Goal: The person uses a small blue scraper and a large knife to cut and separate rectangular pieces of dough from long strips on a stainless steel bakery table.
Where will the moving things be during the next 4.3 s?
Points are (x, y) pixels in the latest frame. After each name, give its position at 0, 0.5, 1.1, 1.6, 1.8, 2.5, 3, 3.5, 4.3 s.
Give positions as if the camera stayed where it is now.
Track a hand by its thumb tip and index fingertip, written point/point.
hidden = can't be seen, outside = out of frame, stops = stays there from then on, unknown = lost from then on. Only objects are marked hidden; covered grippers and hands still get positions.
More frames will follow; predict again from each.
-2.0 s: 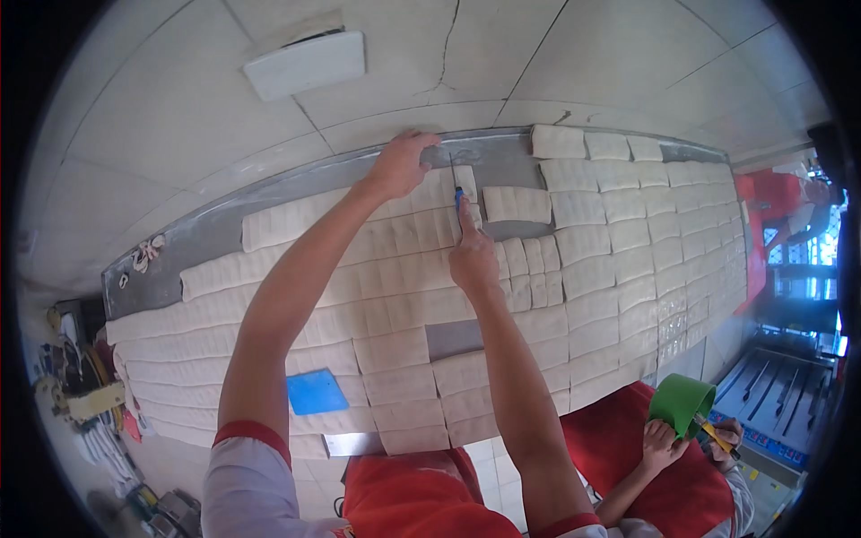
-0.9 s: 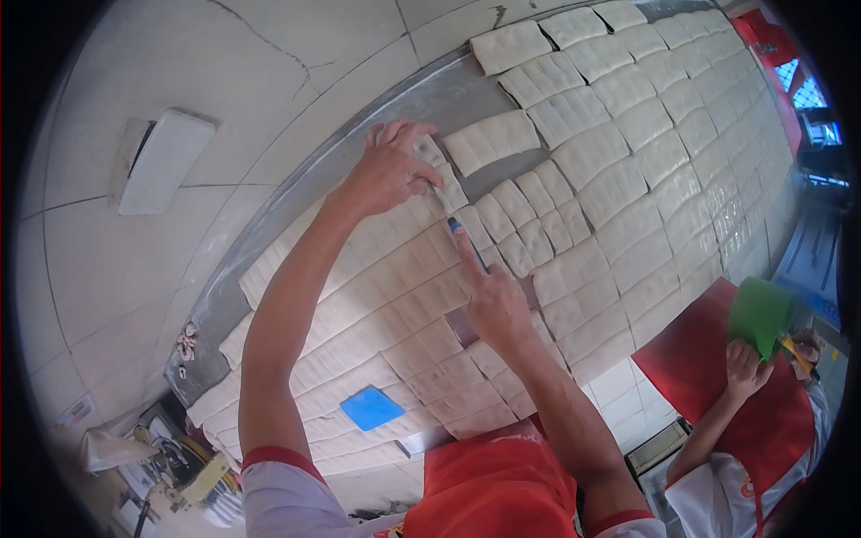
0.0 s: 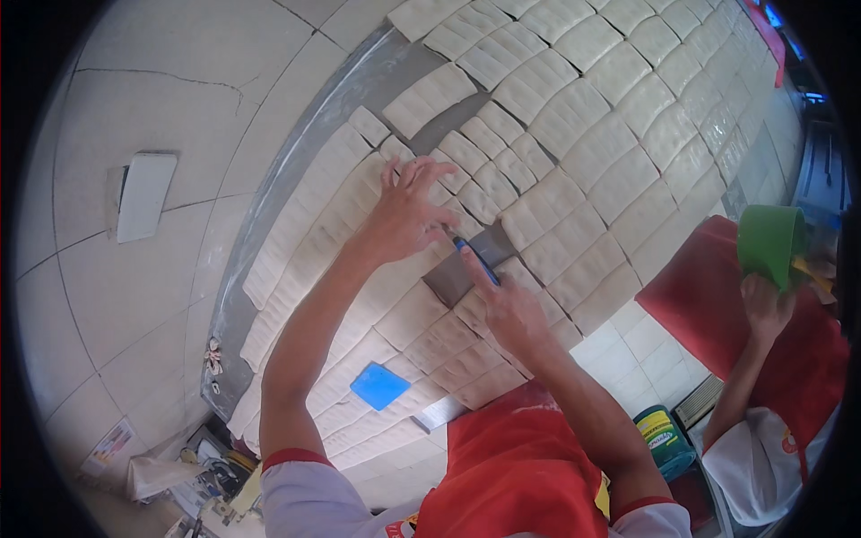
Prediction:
blue-handled knife: (459, 242) (418, 220) (344, 152) (385, 199) (402, 208) (446, 261) (409, 241) (342, 170) (396, 229)
left hand: (439, 236)/(451, 230) (340, 178)/(331, 154) (340, 151)/(353, 136) (361, 183)/(373, 170) (376, 195)/(387, 183) (423, 244)/(430, 238) (429, 264)/(380, 220) (324, 179)/(315, 150) (365, 211)/(377, 203)
right hand: (495, 302)/(464, 250) (466, 289)/(430, 226) (387, 201)/(359, 154) (425, 255)/(395, 201) (439, 267)/(408, 214) (481, 322)/(456, 273) (451, 299)/(419, 248) (380, 220)/(352, 170) (436, 277)/(401, 227)

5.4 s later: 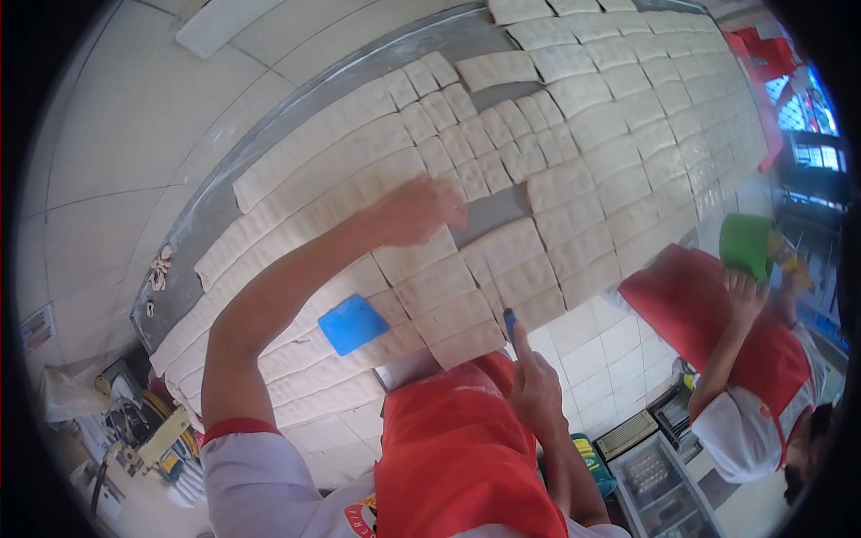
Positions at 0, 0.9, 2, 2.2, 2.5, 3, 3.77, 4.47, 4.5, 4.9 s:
blue-handled knife: (509, 317) (588, 353) (389, 125) (378, 109) (373, 102) (393, 133) (417, 200) (435, 238) (426, 221) (357, 122)
rectangular dough piece: (416, 256) (478, 214) (490, 210) stops
left hand: (435, 230)/(443, 227) (481, 201)/(481, 172) (345, 138)/(332, 125) (337, 108)/(335, 86) (361, 93)/(380, 78) (377, 118)/(392, 111) (392, 179)/(405, 173) (410, 225)/(392, 171) (412, 224)/(388, 168) (328, 153)/(307, 121)
right hand: (516, 364)/(516, 319) (572, 393)/(598, 360) (414, 182)/(401, 128) (400, 157)/(385, 109) (396, 148)/(382, 103) (414, 195)/(401, 138) (436, 262)/(421, 206) (443, 301)/(441, 251) (436, 281)/(433, 228) (377, 178)/(366, 126)

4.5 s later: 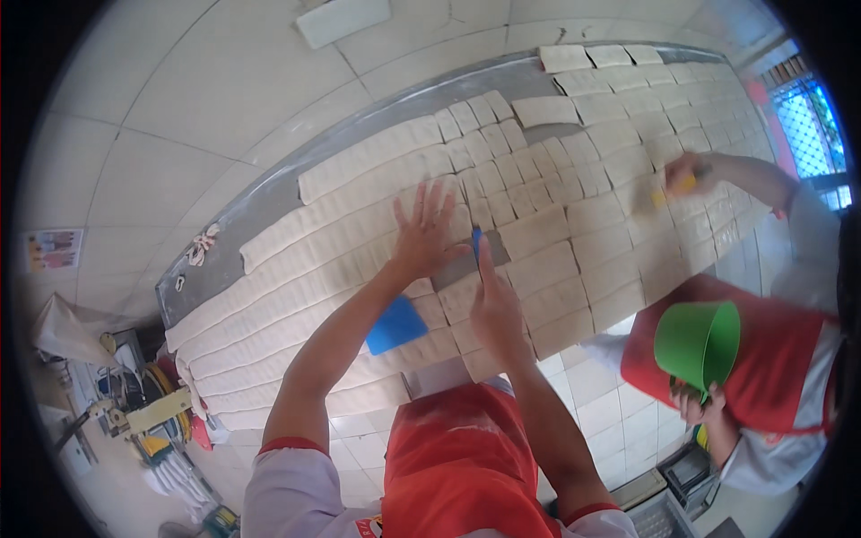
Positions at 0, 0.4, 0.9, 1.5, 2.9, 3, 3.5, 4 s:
blue-handled knife: (476, 234) (421, 144) (419, 136) (423, 168) (447, 229) (449, 234) (476, 319) (405, 140)
left hand: (459, 243)/(444, 188) (390, 170)/(374, 138) (408, 132)/(429, 127) (408, 142)/(423, 137) (439, 231)/(449, 228) (436, 232)/(447, 229) (445, 242)/(456, 215) (398, 223)/(381, 186)
right hand: (479, 292)/(482, 240) (433, 196)/(428, 149) (431, 185)/(424, 140) (438, 221)/(431, 172) (460, 285)/(455, 235) (459, 292)/(455, 241) (483, 378)/(480, 323) (422, 195)/(413, 148)

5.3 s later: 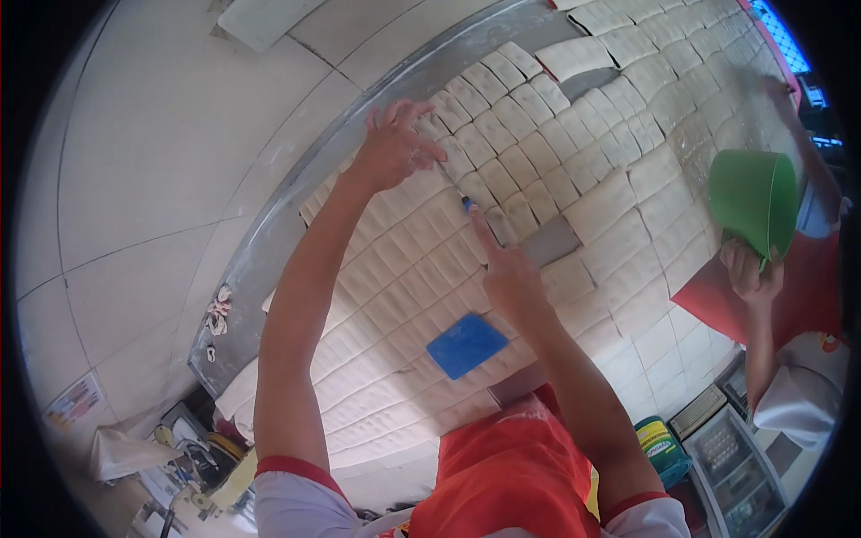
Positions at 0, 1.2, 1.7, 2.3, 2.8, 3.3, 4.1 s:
blue-handled knife: (467, 203) (537, 335) (406, 141) (437, 180) (463, 212) (487, 245) (494, 264)
left hand: (429, 168)/(442, 161) (491, 252)/(499, 211) (411, 229)/(370, 197) (403, 148)/(416, 137) (439, 195)/(451, 186) (468, 239)/(481, 233) (478, 262)/(496, 257)
right hand: (498, 265)/(475, 205) (549, 378)/(547, 337) (447, 205)/(420, 149) (472, 232)/(445, 182) (501, 274)/(470, 213) (510, 296)/(491, 248) (523, 321)/(502, 269)

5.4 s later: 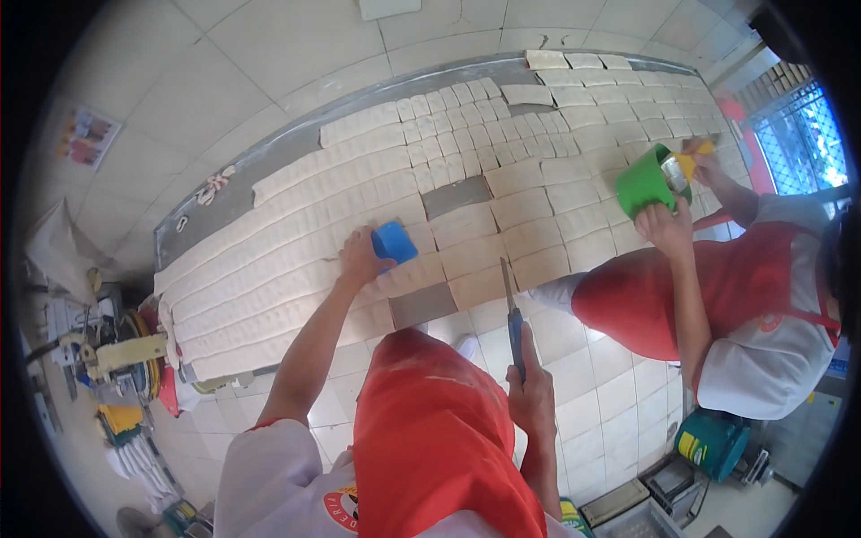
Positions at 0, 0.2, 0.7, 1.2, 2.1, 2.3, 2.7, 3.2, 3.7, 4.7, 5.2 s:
blue-handled knife: (514, 317) (534, 331) (469, 294) (395, 120) (396, 142) (392, 164) (394, 188) (409, 224) (416, 252) (440, 378) (379, 160)
small blue scraper: (394, 243) (391, 245) (302, 280) (310, 285) stops
left hand: (385, 257)/(369, 229) (375, 248)/(364, 231) (299, 282)/(291, 273) (350, 150)/(347, 136) (388, 135)/(398, 132) (384, 144)/(392, 141) (385, 167)/(394, 164) (393, 195)/(402, 193) (405, 240)/(414, 237) (424, 285)/(437, 263) (369, 244)/(356, 209)
right hand: (513, 372)/(528, 324) (531, 379)/(544, 334) (473, 334)/(487, 293) (401, 160)/(401, 124) (399, 186)/(400, 147) (399, 205)/(399, 162) (401, 230)/(401, 187) (409, 272)/(409, 227) (417, 300)/(417, 257) (438, 415)/(441, 378) (383, 203)/(388, 165)

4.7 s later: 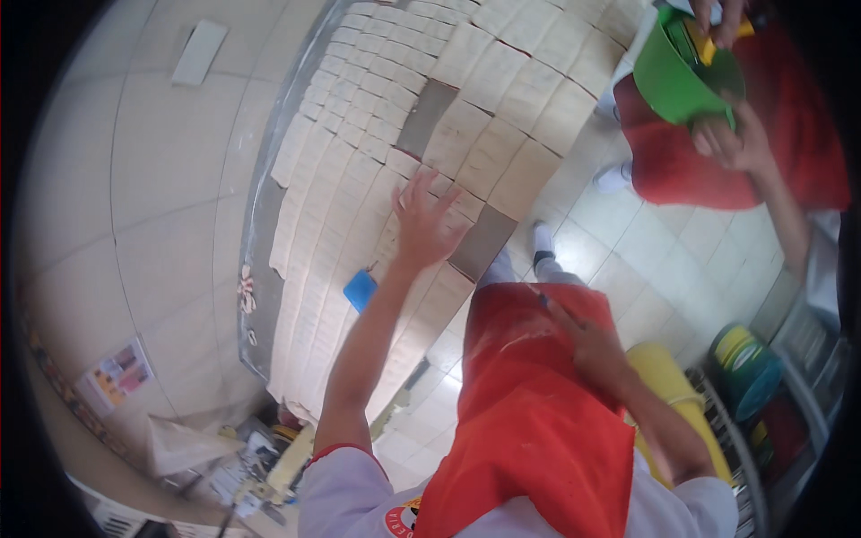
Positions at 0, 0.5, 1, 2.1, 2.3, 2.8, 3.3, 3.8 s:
blue-handled knife: (545, 301) (329, 152) (302, 127) (368, 175) (366, 178) (413, 212) (442, 227) (499, 261)
left hand: (466, 221)/(460, 190) (390, 224)/(352, 205) (301, 134)/(297, 115) (343, 168)/(348, 156) (361, 184)/(366, 172) (385, 202)/(390, 191) (417, 221)/(423, 209) (436, 231)/(442, 219)
right hand: (566, 340)/(545, 302) (365, 181)/(339, 148) (333, 146)/(307, 125) (399, 213)/(370, 177) (402, 221)/(373, 181) (448, 255)/(417, 212) (473, 268)/(446, 229) (516, 305)/(498, 265)

